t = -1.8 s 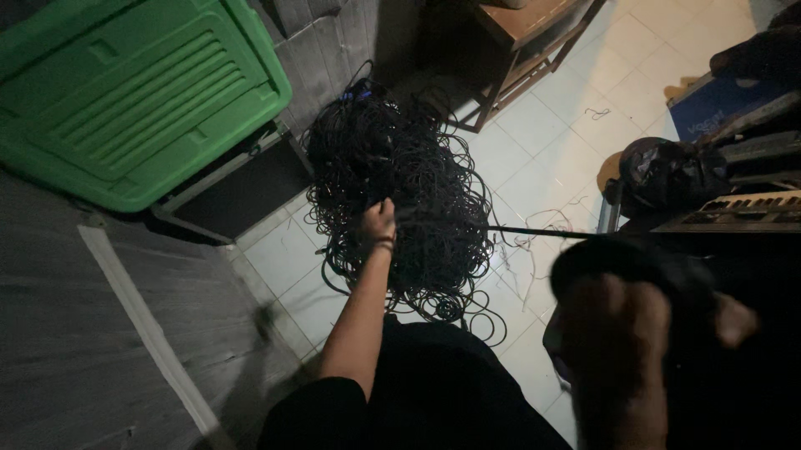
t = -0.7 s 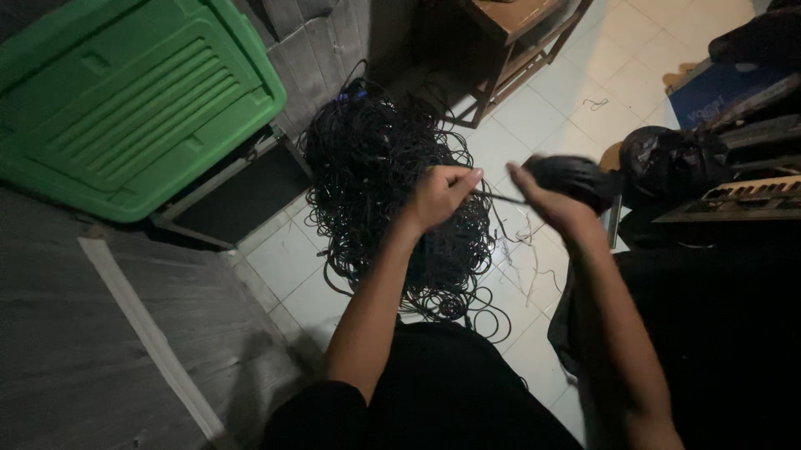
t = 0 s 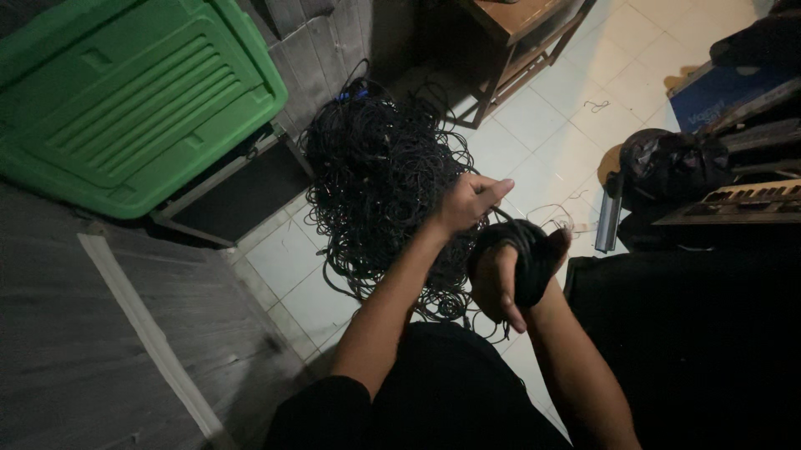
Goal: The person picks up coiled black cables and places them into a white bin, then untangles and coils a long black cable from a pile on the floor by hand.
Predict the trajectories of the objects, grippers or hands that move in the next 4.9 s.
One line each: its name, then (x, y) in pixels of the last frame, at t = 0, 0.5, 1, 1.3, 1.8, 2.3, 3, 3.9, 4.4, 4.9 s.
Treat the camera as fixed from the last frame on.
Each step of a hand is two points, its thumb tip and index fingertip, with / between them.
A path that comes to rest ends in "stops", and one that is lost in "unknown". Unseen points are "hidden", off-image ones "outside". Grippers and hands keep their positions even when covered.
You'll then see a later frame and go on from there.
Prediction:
long black cable coil: (516, 260) (572, 215) (548, 206) (496, 247) (511, 262) (679, 228) (501, 246) (563, 168) (549, 177) (496, 270)
left hand: (509, 185)/(485, 212) (503, 190)/(498, 212) (507, 206)/(493, 210) (508, 194)/(503, 207) (501, 183)/(493, 198) (460, 188)/(457, 206) (463, 159)/(463, 182) (493, 188)/(495, 193) (485, 190)/(471, 209) (485, 180)/(460, 204)
right hand: (573, 232)/(508, 301) (648, 204)/(538, 189) (506, 194)/(502, 187) (512, 207)/(463, 228) (556, 217)/(490, 249) (641, 184)/(556, 188) (499, 221)/(489, 250) (644, 138)/(535, 133) (504, 165)/(502, 179) (500, 238)/(480, 259)

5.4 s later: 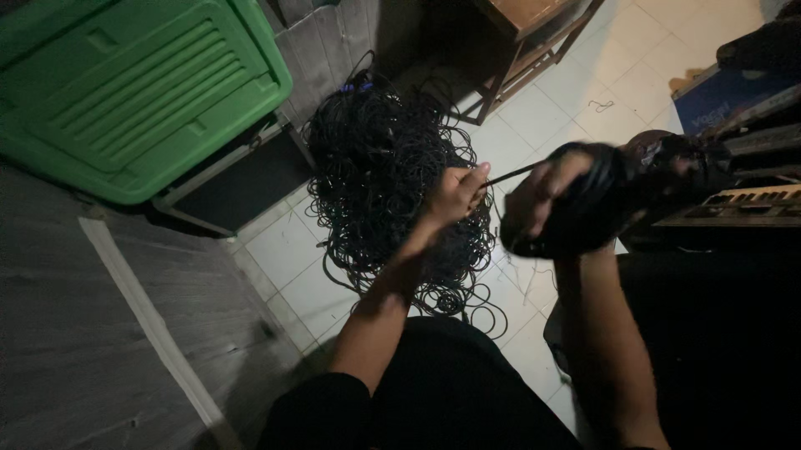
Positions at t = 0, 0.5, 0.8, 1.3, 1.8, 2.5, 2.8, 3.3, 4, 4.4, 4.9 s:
long black cable coil: (578, 200) (564, 179) (513, 240) (530, 244) (591, 169) (514, 261) (509, 258) (651, 197) (532, 216) (492, 262) (538, 220)
left hand: (485, 169)/(475, 199) (484, 163)/(462, 191) (487, 155)/(456, 183) (496, 165)/(477, 194) (499, 181)/(480, 206) (462, 182)/(447, 180) (488, 196)/(454, 197) (454, 191)/(419, 211) (454, 153)/(430, 181) (498, 159)/(472, 185) (496, 175)/(485, 203)
right hand: (658, 191)/(562, 181) (509, 156)/(501, 177) (494, 219)/(495, 242) (575, 208)/(500, 250) (569, 145)/(532, 144) (496, 234)/(488, 264) (566, 225)/(501, 298) (740, 174)/(645, 153) (495, 210)/(506, 220) (525, 243)/(467, 284) (597, 194)/(513, 197)

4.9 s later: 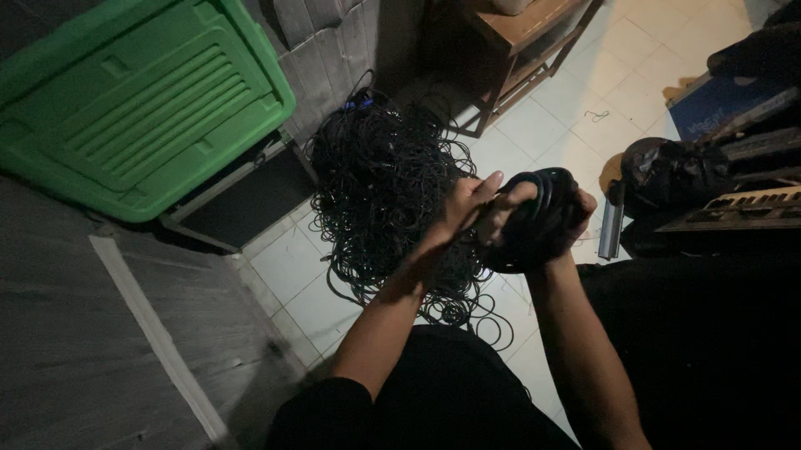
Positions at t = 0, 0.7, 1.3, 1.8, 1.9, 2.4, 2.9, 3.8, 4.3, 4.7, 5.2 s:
long black cable coil: (536, 221) (563, 178) (473, 257) (519, 227) (542, 206) (590, 172) (463, 261) (550, 176) (525, 214) (474, 281) (529, 217)
left hand: (494, 180)/(484, 209) (484, 180)/(459, 206) (495, 160)/(465, 188) (499, 175)/(488, 202) (500, 181)/(489, 206) (474, 197)/(453, 216) (487, 162)/(454, 188) (483, 201)/(473, 223) (485, 179)/(462, 200) (498, 170)/(467, 198) (493, 181)/(476, 209)
right hand: (590, 193)/(510, 199) (512, 157)/(525, 128) (494, 214)/(439, 245) (596, 195)/(488, 239) (619, 184)/(502, 205) (550, 142)/(535, 155) (497, 225)/(431, 266) (613, 147)/(507, 144) (500, 191)/(494, 212) (488, 244)/(466, 260) (594, 200)/(494, 196)

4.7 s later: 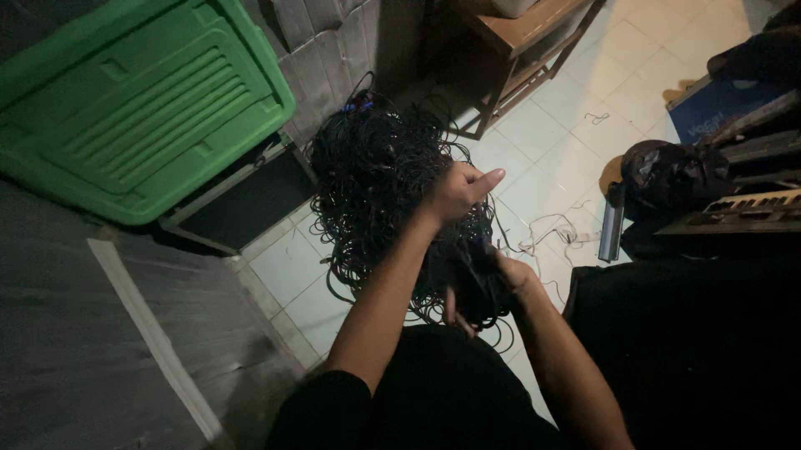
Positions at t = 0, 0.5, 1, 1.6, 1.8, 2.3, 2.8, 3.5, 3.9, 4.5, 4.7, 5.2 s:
long black cable coil: (476, 285) (532, 222) (565, 188) (490, 264) (503, 258) (554, 196) (558, 196) (533, 211) (539, 226) (566, 261) (585, 283) (628, 311)
left hand: (501, 175)/(469, 203) (495, 186)/(478, 213) (498, 209)/(480, 225) (493, 179)/(470, 206) (487, 177)/(467, 206) (495, 201)/(481, 229) (497, 229)/(489, 224) (519, 230)/(508, 168) (519, 238)/(518, 184) (539, 253)/(553, 215) (564, 278)/(573, 232) (621, 298)/(626, 280)
right hand: (490, 247)/(467, 264) (600, 207)/(498, 202) (547, 143)/(519, 148) (510, 223)/(468, 237) (549, 217)/(476, 233) (639, 171)/(544, 152) (560, 156)/(524, 158) (541, 181)/(500, 178) (541, 194)/(508, 189) (558, 231)/(533, 235) (583, 253)/(559, 252) (641, 277)/(608, 278)

